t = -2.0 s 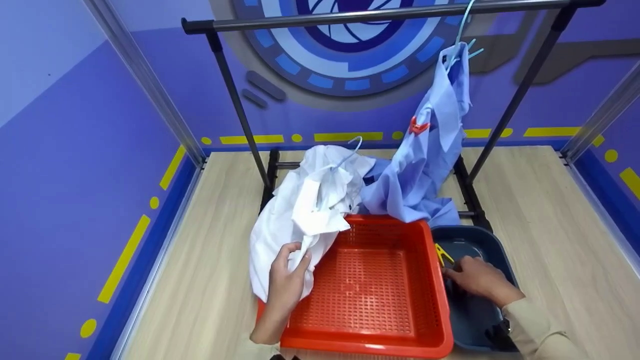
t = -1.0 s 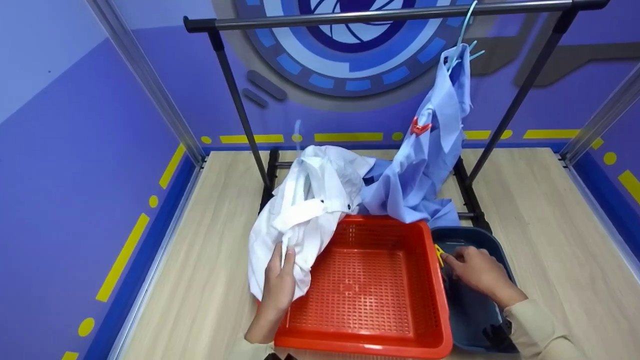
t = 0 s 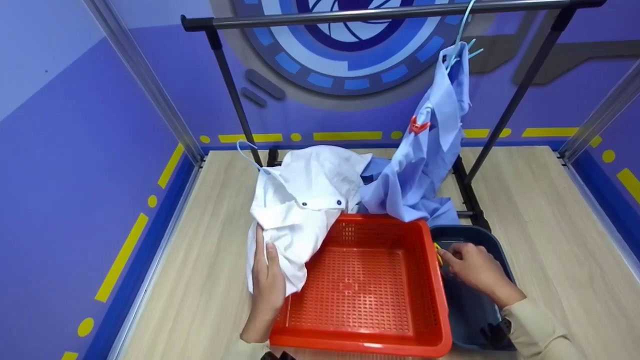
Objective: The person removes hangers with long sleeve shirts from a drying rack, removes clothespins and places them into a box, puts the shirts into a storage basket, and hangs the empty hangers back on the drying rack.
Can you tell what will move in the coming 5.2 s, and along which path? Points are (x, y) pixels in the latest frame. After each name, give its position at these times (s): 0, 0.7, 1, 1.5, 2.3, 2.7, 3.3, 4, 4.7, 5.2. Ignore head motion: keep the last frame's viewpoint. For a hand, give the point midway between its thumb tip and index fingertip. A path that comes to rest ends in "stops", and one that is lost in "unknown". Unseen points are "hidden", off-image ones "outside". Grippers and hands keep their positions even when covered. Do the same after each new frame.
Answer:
white long-sleeve shirt: (305, 210) (303, 212) (302, 211) (304, 206) (310, 207) (317, 205) (324, 209) stops
light blue wire hanger: (264, 172) (292, 167) (282, 166) (303, 166) (343, 187) (365, 192) (384, 227) (377, 223) stops
left hand: (270, 236) (279, 241) (282, 246) (289, 248) (308, 263) (314, 281) (325, 283) (327, 262) (314, 268) (306, 256)
right hand: (445, 262) (445, 261) (444, 259) (440, 241) (427, 237) (428, 225) (437, 213) (421, 217) (419, 236) (423, 232)

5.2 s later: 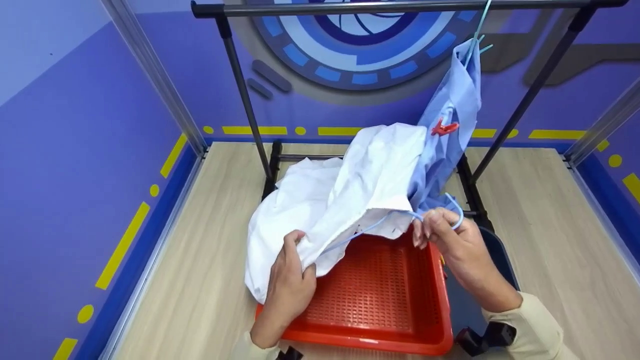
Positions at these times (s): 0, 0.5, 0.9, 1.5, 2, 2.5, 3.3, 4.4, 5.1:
white long-sleeve shirt: (330, 203) (330, 206) (331, 208) (324, 212) (324, 210) (321, 206) (315, 207) stops
light blue wire hanger: (382, 220) (418, 206) (423, 208) (390, 237) (393, 247) (390, 254) (389, 264) (378, 216) (361, 184)
left hand: (310, 250) (313, 254) (315, 258) (324, 261) (314, 251) (293, 227) (282, 231) (331, 240) (340, 239)
right hand: (431, 230) (431, 209) (439, 209) (442, 214) (444, 213) (446, 221) (444, 225) (444, 206) (438, 198)

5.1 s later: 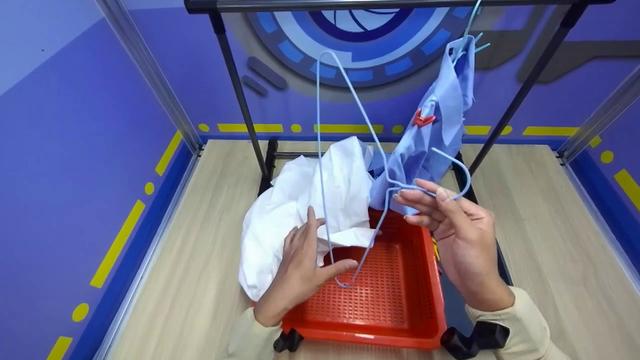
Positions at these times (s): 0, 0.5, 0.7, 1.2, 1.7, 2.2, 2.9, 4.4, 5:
light blue wire hanger: (355, 180) (356, 165) (355, 160) (353, 158) (331, 145) (327, 129) (313, 114) (275, 89) (276, 98)
left hand: (335, 236) (336, 233) (332, 231) (327, 236) (319, 228) (305, 209) (291, 183) (265, 147) (265, 152)
right hand: (432, 193) (436, 187) (432, 188) (420, 191) (429, 193) (433, 198) (427, 208) (381, 233) (372, 243)

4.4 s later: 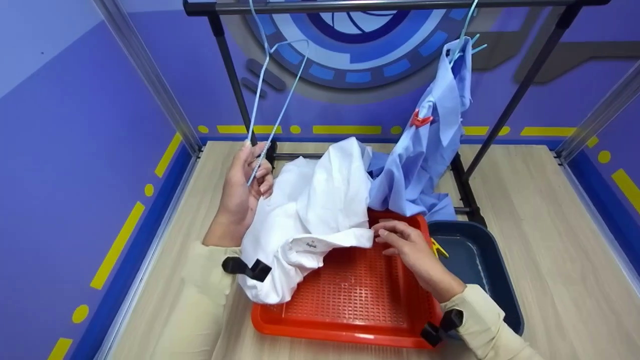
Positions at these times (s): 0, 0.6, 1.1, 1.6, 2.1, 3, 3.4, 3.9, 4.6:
left hand: (264, 148) (263, 153) (259, 159) (257, 170) (256, 189) (308, 258) (297, 239) (290, 229) (295, 237)
right hand: (380, 233) (371, 243) (365, 249) (353, 264) (354, 248) (354, 227) (358, 227) (359, 232) (354, 229)

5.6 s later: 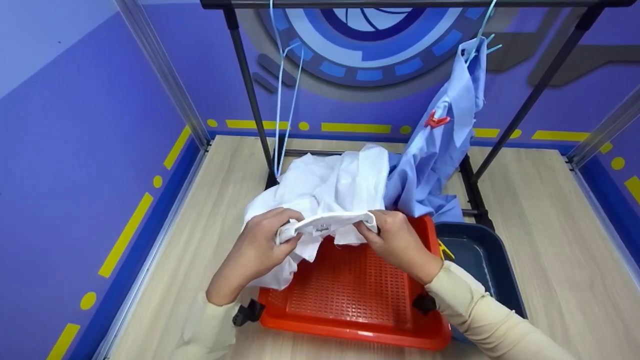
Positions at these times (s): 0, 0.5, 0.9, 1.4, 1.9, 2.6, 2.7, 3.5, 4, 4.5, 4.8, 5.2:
left hand: (306, 233) (312, 222) (328, 223) (321, 222) (334, 223) (346, 232) (348, 230) (352, 224) (337, 221) (330, 213) (324, 206) (313, 190)
right hand: (360, 228) (344, 234) (333, 236) (355, 239) (333, 234) (342, 231) (343, 231) (343, 239) (363, 231) (405, 227) (417, 232) (424, 240)

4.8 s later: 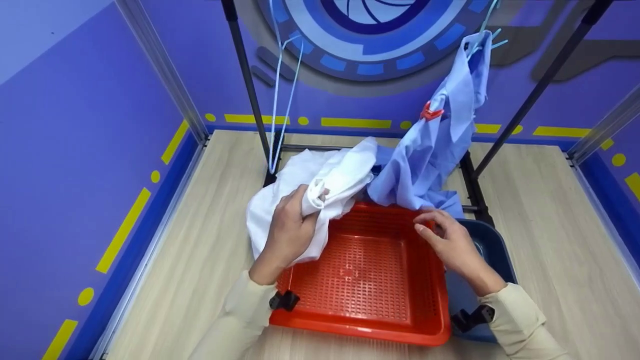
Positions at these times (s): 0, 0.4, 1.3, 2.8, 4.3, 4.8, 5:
white long-sleeve shirt: (310, 190) (310, 189) (314, 184) (341, 223) (355, 231) (347, 227) (344, 225)
left hand: (324, 202) (313, 185) (313, 158) (434, 273) (444, 271) (435, 252) (430, 243)
right hand: (418, 228) (424, 236) (424, 244) (421, 240) (436, 231) (418, 233) unknown

